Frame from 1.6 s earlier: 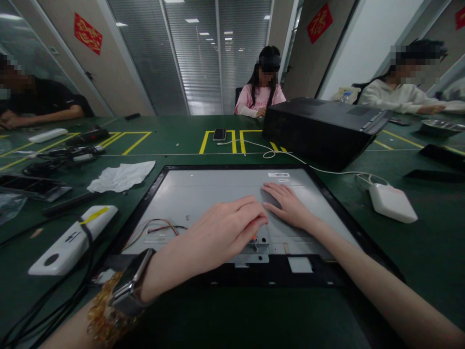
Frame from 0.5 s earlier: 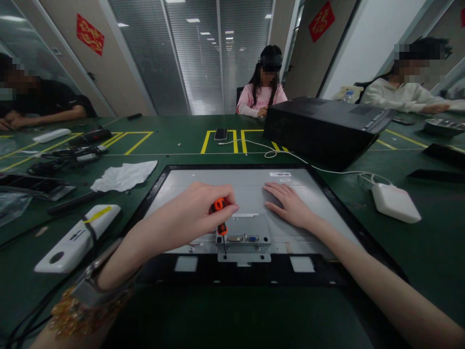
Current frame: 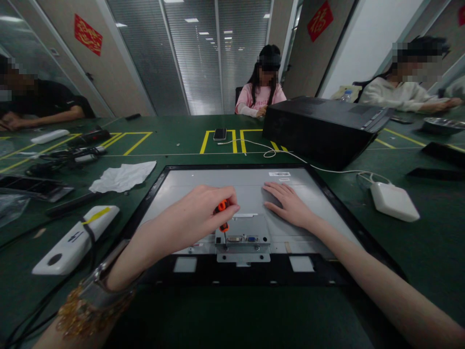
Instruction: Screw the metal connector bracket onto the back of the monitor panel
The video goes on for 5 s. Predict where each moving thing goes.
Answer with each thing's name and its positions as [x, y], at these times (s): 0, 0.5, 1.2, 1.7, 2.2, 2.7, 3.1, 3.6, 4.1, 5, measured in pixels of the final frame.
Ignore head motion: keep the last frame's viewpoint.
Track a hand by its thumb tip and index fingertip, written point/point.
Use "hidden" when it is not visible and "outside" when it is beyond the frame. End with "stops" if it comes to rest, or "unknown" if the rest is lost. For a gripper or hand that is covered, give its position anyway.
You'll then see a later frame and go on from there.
orange and black screwdriver: [224, 219] [217, 230] [216, 219] [223, 216] [216, 223] [213, 224] [210, 227] [208, 225] [211, 227] [212, 227]
left hand: [239, 208]/[232, 217] [219, 237]/[228, 251] [223, 215]/[227, 217] [227, 216]/[234, 217] [227, 210]/[223, 219] [208, 223]/[215, 228] [202, 225]/[213, 231] [222, 225]/[206, 223] [215, 230]/[210, 225] [222, 230]/[213, 230]

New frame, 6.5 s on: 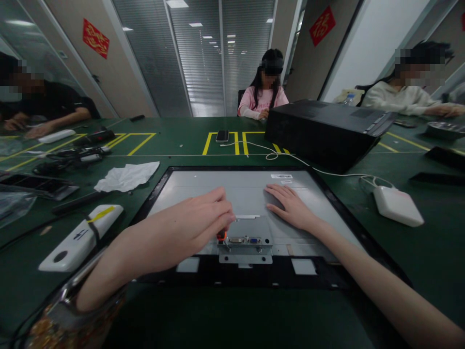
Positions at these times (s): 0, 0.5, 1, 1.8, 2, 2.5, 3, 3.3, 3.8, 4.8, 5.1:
orange and black screwdriver: [221, 232] [219, 228] [218, 229] [239, 222] [243, 217] [256, 223] [256, 223] [254, 226] [249, 227] [254, 220] [254, 223]
left hand: [225, 219]/[225, 235] [222, 231]/[229, 232] [220, 208]/[218, 213] [244, 229]/[244, 230] [249, 221]/[252, 220] [263, 230]/[261, 229] [264, 231]/[262, 230] [267, 234]/[255, 230] [256, 226]/[248, 223] [256, 217]/[255, 217] [253, 221]/[257, 224]

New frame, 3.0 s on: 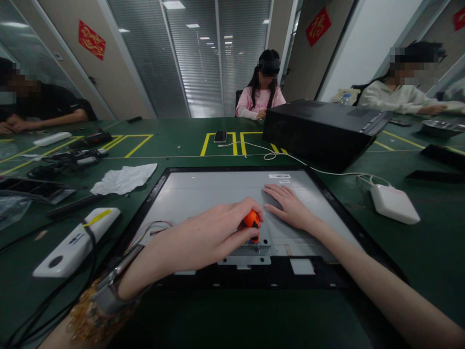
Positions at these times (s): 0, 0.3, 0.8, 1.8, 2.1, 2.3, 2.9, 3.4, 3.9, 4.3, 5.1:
orange and black screwdriver: [253, 224] [251, 227] [246, 228] [251, 221] [251, 224] [252, 235] [252, 228] [251, 224] [252, 223] [248, 229] [251, 228]
left hand: [260, 232]/[259, 231] [264, 235]/[253, 231] [253, 227]/[245, 224] [253, 218]/[253, 218] [250, 222]/[254, 225] [264, 223]/[248, 230] [253, 220]/[250, 230] [252, 222]/[253, 223] [256, 223]/[252, 221] [246, 222]/[245, 226] [247, 223]/[248, 229]

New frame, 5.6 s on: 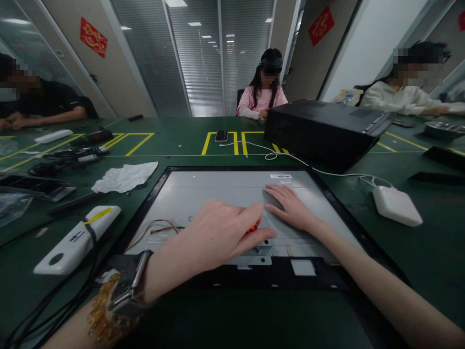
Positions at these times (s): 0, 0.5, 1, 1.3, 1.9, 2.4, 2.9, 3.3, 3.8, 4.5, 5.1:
left hand: [274, 233]/[251, 228] [256, 224]/[257, 227] [255, 215]/[245, 217] [254, 219]/[255, 219] [257, 218]/[253, 221] [247, 225]/[253, 226] [264, 227]/[252, 222] [256, 221]/[256, 225] [250, 228]/[256, 227] [279, 235]/[251, 232] [264, 235]/[258, 230]

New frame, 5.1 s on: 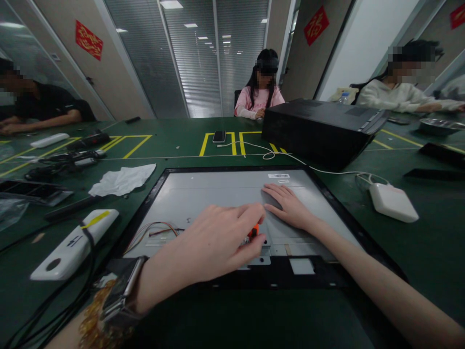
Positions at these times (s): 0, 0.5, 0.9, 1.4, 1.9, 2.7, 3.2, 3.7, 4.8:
orange and black screwdriver: [254, 231] [229, 219] [221, 217] [222, 219] [224, 221] [219, 232] [222, 229] [224, 226] [225, 220]
left hand: [261, 235]/[256, 230] [236, 220]/[234, 222] [224, 214]/[224, 216] [225, 216]/[225, 218] [227, 219]/[226, 221] [212, 240]/[219, 249] [225, 225]/[228, 226] [244, 228]/[219, 231] [228, 217]/[226, 221]

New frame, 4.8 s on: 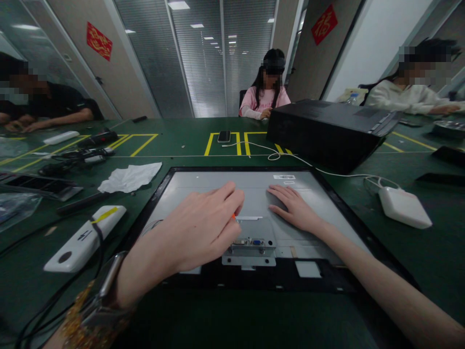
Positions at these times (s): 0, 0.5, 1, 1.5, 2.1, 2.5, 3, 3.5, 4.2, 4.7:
orange and black screwdriver: [233, 220] [228, 225] [231, 220] [230, 227] [231, 225] [232, 225] [235, 228] [239, 226] [251, 227] [259, 229]
left hand: [236, 216]/[233, 221] [238, 214]/[231, 215] [233, 211]/[232, 217] [255, 217]/[228, 210] [236, 219]/[235, 222] [243, 214]/[230, 216] [239, 225]/[238, 225] [238, 217]/[240, 216] [250, 223]/[250, 224] [256, 229]/[257, 228]

